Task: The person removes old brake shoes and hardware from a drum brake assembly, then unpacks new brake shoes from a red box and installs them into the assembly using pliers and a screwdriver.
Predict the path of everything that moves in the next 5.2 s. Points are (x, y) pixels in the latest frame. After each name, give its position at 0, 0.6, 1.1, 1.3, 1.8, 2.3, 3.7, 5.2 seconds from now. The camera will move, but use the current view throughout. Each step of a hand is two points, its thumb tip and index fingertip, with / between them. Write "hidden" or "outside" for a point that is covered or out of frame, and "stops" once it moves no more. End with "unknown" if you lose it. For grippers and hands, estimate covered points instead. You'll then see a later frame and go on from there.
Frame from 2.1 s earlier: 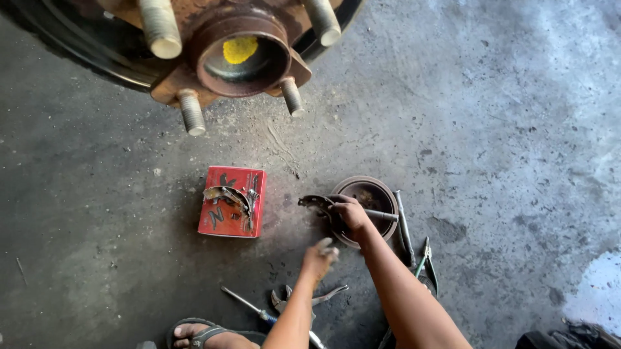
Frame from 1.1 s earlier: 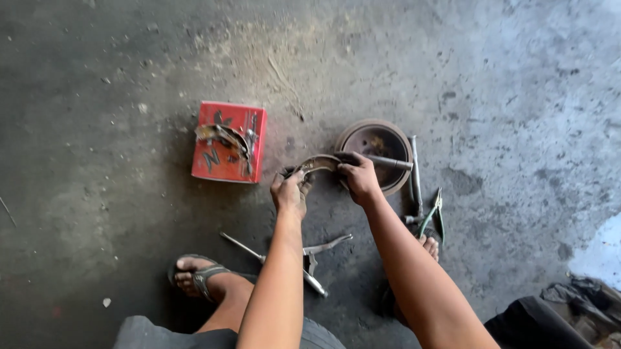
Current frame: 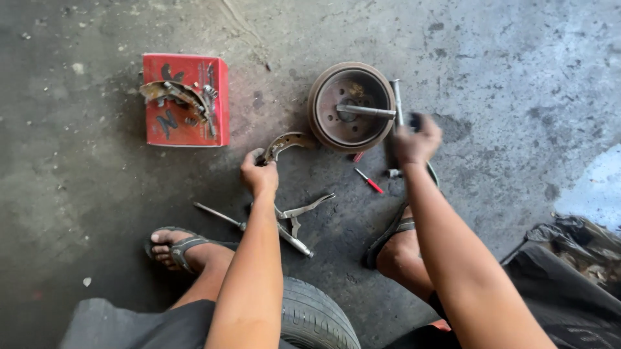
curved rusty brake shoe: (284, 142) (282, 140) (282, 141) (286, 147) (284, 146) (287, 148) (290, 144) (283, 122)
small red-handled screwdriver: (370, 181) (370, 181) (370, 181) (370, 181) (370, 181) (364, 178) (298, 171) (288, 148)
left hand: (272, 161)/(264, 149) (274, 166)/(265, 146) (277, 157)/(266, 146) (274, 161)/(267, 145) (272, 164)/(264, 147) (274, 161)/(269, 151) (281, 161)/(277, 154) (282, 153)/(274, 126)
right hand: (404, 126)/(409, 114) (389, 147)/(393, 141) (331, 188)/(329, 180) (311, 211)/(309, 204) (296, 223)/(297, 217) (362, 182)/(371, 174) (299, 174)/(295, 165) (295, 161)/(287, 139)

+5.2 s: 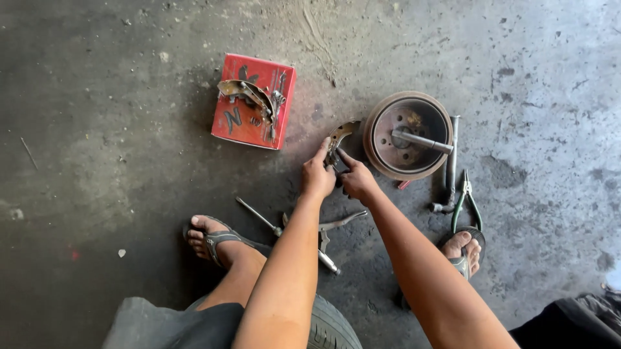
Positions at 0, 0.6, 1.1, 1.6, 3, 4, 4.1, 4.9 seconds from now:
curved rusty brake shoe: (337, 137) (332, 134) (332, 135) (333, 136) (335, 123) stops
small red-handled screwdriver: (339, 163) (342, 166) (340, 167) (342, 164) (343, 168) (349, 160) stops
left hand: (329, 166)/(327, 139) (326, 170)/(319, 140) (328, 172)/(316, 144) (331, 172)/(320, 140) (295, 182)/(285, 151) (334, 153)/(329, 120) (338, 152)/(330, 117) (342, 155)/(343, 139)
right hand: (341, 176)/(337, 153) (340, 172)/(335, 151) (350, 172)/(343, 152) (345, 171)/(340, 151) (345, 174)/(341, 165) (347, 159)/(346, 156) stops

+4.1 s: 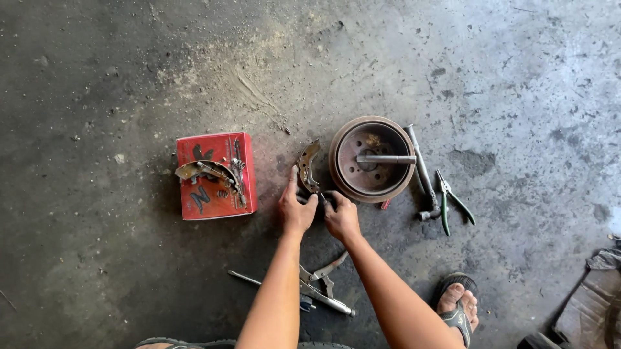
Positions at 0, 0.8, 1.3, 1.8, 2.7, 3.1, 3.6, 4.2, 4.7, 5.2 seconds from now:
left hand: (313, 194)/(294, 165) (318, 196)/(314, 180) (317, 193)/(314, 181) (314, 196)/(312, 178) (315, 193)/(315, 184) (312, 195)/(310, 164) (311, 192)/(316, 169) stops

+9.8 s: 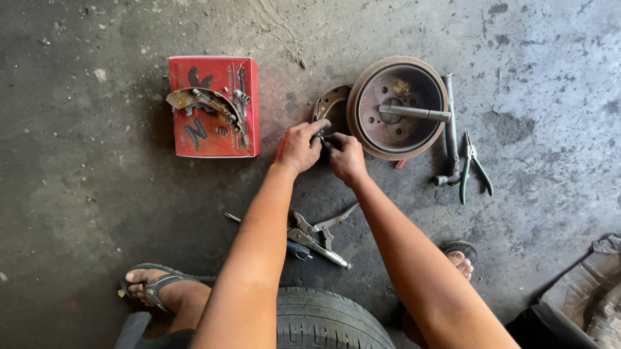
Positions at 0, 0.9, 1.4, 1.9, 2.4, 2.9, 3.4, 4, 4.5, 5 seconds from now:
small red-handled screwdriver: (327, 143) (326, 145) (326, 144) (326, 143) (326, 141) (331, 145) (334, 155) (338, 159) (326, 142) (319, 139)
left hand: (318, 139)/(329, 123) (321, 138)/(332, 120) (320, 138)/(330, 121) (316, 137)/(328, 123) (319, 138)/(330, 121) (317, 137)/(322, 118) (322, 153)/(329, 137) (307, 151)/(312, 149) (206, 127)/(205, 121) (210, 130)/(212, 125)
right hand: (327, 143)/(322, 140) (328, 148)/(327, 144) (325, 144)/(327, 142) (320, 143)/(321, 143) (325, 145)/(323, 141) (331, 152)/(334, 151) (334, 160)/(336, 159) (335, 163)/(338, 158) (319, 144)/(329, 133) (310, 145)/(321, 135)

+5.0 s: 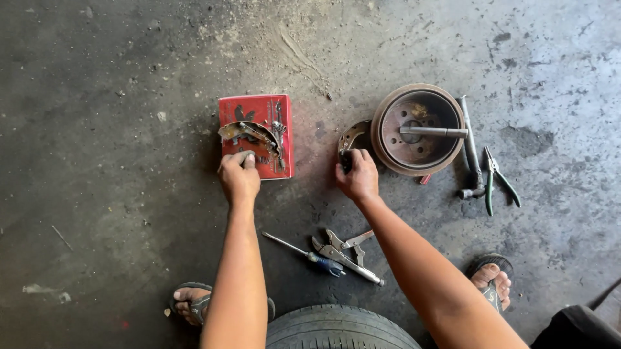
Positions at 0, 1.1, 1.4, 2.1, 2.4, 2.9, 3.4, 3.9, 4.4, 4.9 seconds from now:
small red-handled screwdriver: (346, 160) (341, 160) (343, 158) (355, 167) (348, 162) (347, 161) (355, 166) (369, 189) stops
left hand: (250, 157)/(251, 153) (243, 150)/(240, 141) (244, 148)/(242, 142) (260, 133)/(259, 125) (310, 139)/(312, 132) (315, 151)/(317, 146) (310, 153)/(311, 148) (287, 183)/(289, 161) (284, 330)/(306, 282) (234, 173)/(225, 158)
right hand: (338, 167)/(347, 157) (338, 155)/(342, 155) (339, 160)/(344, 159) (355, 161)/(351, 157) (348, 160)/(351, 157) (345, 161)/(346, 154) (357, 161)/(357, 151) (378, 127)/(373, 107) (426, 139)/(419, 121) (336, 154)/(333, 145)

